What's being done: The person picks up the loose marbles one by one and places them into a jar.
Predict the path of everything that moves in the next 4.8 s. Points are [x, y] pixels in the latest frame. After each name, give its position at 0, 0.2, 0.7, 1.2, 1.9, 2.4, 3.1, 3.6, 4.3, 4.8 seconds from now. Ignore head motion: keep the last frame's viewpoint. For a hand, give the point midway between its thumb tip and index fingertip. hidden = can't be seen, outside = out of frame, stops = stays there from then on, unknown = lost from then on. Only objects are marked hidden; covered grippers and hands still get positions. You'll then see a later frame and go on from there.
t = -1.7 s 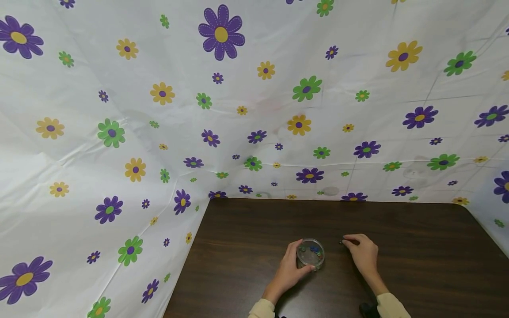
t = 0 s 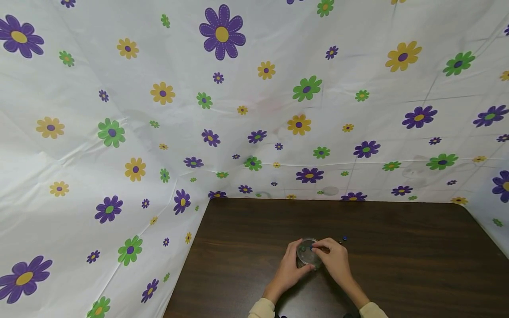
right hand: [317, 249] [317, 250] [316, 250] [316, 249] [327, 245] [342, 242] [351, 238] stops

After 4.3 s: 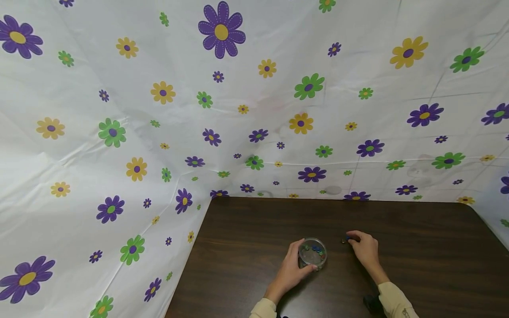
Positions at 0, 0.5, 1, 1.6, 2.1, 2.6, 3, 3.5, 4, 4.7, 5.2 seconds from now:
blue glass marble: [348, 238] [347, 238] [348, 238] [346, 235] [332, 238] [321, 243] [316, 248] [315, 248] [319, 262] stops
right hand: [353, 238] [351, 240] [353, 240] [350, 236] [337, 239] [325, 244] [320, 249] [319, 249] [319, 249] [319, 250] [323, 247]

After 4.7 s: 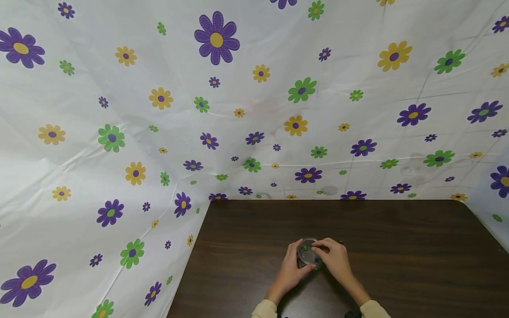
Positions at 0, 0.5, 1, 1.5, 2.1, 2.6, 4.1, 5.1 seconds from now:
right hand: [317, 249] [320, 246] [333, 243] [343, 239] [344, 239] [344, 240] [344, 241] [338, 239]

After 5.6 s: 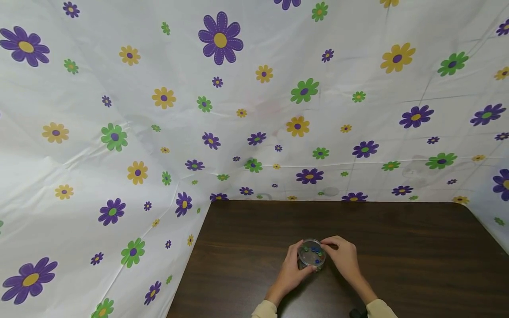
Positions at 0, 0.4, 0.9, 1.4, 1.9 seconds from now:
dark glass marble: [321, 244] [319, 245] [317, 246] [310, 257] hidden

